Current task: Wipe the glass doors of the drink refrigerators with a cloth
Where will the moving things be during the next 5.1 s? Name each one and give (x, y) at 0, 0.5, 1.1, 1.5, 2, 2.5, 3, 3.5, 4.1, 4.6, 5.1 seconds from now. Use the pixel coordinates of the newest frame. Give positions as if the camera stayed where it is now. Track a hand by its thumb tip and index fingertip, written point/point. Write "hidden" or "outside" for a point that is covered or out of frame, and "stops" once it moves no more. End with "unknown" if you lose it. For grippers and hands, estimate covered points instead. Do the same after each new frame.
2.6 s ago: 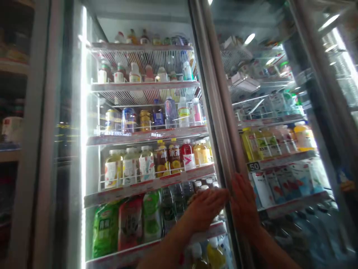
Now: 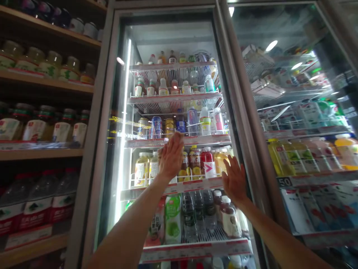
small light-colored cloth: (173, 144) (147, 150) (181, 158) (129, 166) (125, 172) (123, 183) (116, 186) (169, 164) (232, 134) (229, 137) (236, 159)
left hand: (178, 152)/(180, 141) (160, 153)/(158, 142) (182, 169)/(187, 157) (146, 169)/(140, 155) (141, 177)/(136, 164) (142, 189)/(136, 176) (136, 189)/(129, 177) (165, 186)/(157, 169) (146, 170)/(137, 158) (150, 177)/(136, 160) (151, 177)/(136, 159)
right hand: (224, 172)/(223, 159) (224, 173)/(224, 159) (224, 173)/(224, 159) (224, 173)/(224, 159) (223, 173)/(224, 159) (223, 173)/(224, 160) (224, 173)/(224, 159) (168, 174)/(167, 161) (225, 138)/(230, 125) (220, 147)/(220, 135) (230, 169)/(232, 155)

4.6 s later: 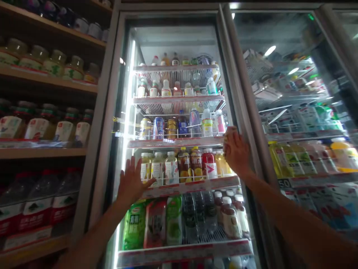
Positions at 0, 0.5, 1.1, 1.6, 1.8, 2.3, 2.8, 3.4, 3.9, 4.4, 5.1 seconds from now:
small light-colored cloth: (231, 139) (238, 160) (238, 176) (230, 201) (218, 237) (197, 224) (190, 193) (162, 210) (133, 243) (104, 265) (191, 247)
left hand: (152, 178)/(139, 160) (153, 177)/(139, 160) (158, 197)/(144, 178) (162, 217)/(150, 196) (162, 235)/(156, 212) (160, 248)/(156, 224) (156, 243)/(150, 218) (137, 241)/(135, 213) (109, 248)/(110, 219) (93, 253)/(92, 220) (139, 262)/(140, 234)
right hand: (222, 149)/(222, 137) (232, 170)/(234, 156) (237, 189)/(239, 175) (232, 213)/(227, 199) (226, 248)/(214, 235) (205, 240)/(195, 229) (191, 216)/(185, 204) (168, 228)/(161, 216) (145, 244)/(129, 236) (117, 268)/(96, 264) (200, 263)/(188, 250)

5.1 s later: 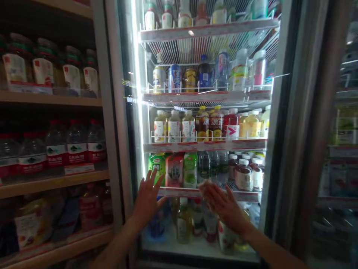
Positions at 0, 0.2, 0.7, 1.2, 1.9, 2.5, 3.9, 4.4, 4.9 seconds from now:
small light-colored cloth: (207, 190) (239, 181) (273, 187) (246, 136) (272, 99) (228, 87) (246, 49) (237, 50) (243, 55)
left hand: (163, 193)/(163, 176) (183, 196)/(187, 181) (207, 199)/(209, 181) (199, 163)/(197, 142) (188, 142)/(184, 120) (182, 117)/(171, 92) (180, 107)/(169, 83) stops
right hand: (214, 201)/(205, 191) (239, 196)/(236, 183) (263, 198)/(274, 186) (243, 151)/(250, 134) (257, 114)/(265, 96) (234, 100)/(229, 85) (229, 69)/(224, 53) (229, 69)/(226, 57) (236, 74)/(235, 60)

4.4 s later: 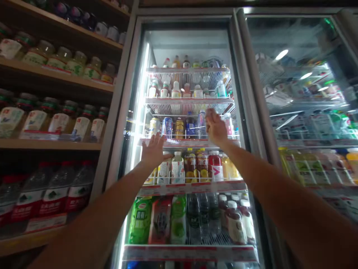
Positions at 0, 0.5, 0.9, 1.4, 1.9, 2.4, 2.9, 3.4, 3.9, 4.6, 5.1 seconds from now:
small light-colored cloth: (210, 117) (215, 119) (221, 121) (219, 123) (219, 129) (212, 135) (201, 140) (202, 136) (211, 132) (193, 129) (202, 136)
right hand: (207, 128)/(204, 119) (212, 131)/(210, 121) (214, 132)/(213, 124) (213, 136)/(213, 126) (215, 142)/(214, 131) (211, 147)/(208, 137) (205, 154)/(200, 142) (204, 146)/(202, 131) (229, 157)/(226, 144) (223, 158)/(226, 144) (223, 158)/(226, 144)

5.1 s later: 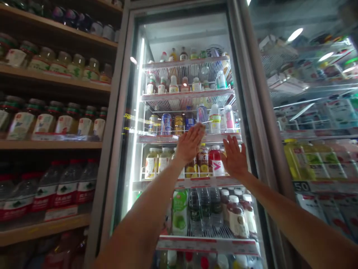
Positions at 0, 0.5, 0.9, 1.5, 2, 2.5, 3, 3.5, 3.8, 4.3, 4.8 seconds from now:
small light-colored cloth: (197, 131) (190, 132) (188, 134) (182, 140) (185, 142) (176, 143) (177, 146) (170, 147) (158, 149) (150, 158) (142, 162)
left hand: (193, 140)/(196, 128) (189, 143)/(191, 131) (191, 145)/(192, 132) (181, 150)/(182, 139) (185, 152)/(185, 141) (180, 154)/(179, 142) (179, 157)/(178, 146) (176, 159)/(175, 148) (169, 159)/(166, 148) (162, 168)/(158, 156) (155, 174)/(151, 162)

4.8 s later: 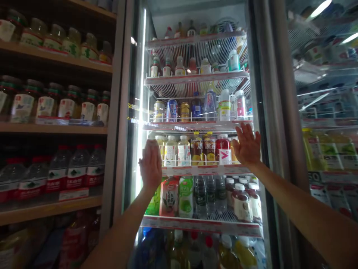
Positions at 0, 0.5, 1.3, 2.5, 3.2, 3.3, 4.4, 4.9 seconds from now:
small light-colored cloth: (150, 148) (136, 161) (183, 165) (178, 137) (226, 172) (224, 161) (234, 114) (242, 112)
left hand: (163, 160)/(159, 148) (150, 171)/(144, 159) (182, 179)/(185, 167) (187, 154)/(188, 140) (212, 176)/(226, 169) (211, 171)/(225, 163) (179, 148)/(169, 134) (178, 150)/(169, 135)
right hand: (233, 140)/(235, 126) (233, 140)/(236, 126) (234, 140)/(236, 126) (242, 157)/(242, 141) (245, 162)/(244, 145) (247, 162)/(246, 146) (243, 116)/(245, 104) (236, 116)/(233, 106)

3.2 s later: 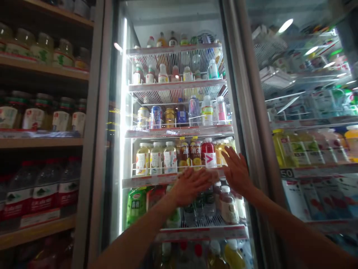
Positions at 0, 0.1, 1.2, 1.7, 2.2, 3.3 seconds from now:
small light-colored cloth: (208, 177) (206, 166) (213, 119) (220, 117) (222, 118) (200, 120)
left hand: (195, 182)/(208, 174) (195, 177)/(207, 168) (162, 156)/(152, 142) (161, 158)/(152, 143) stops
right hand: (225, 166)/(223, 150) (226, 166)/(224, 151) (221, 121)/(222, 110) (215, 121)/(212, 113) (212, 117)/(213, 113) (198, 129)/(195, 118)

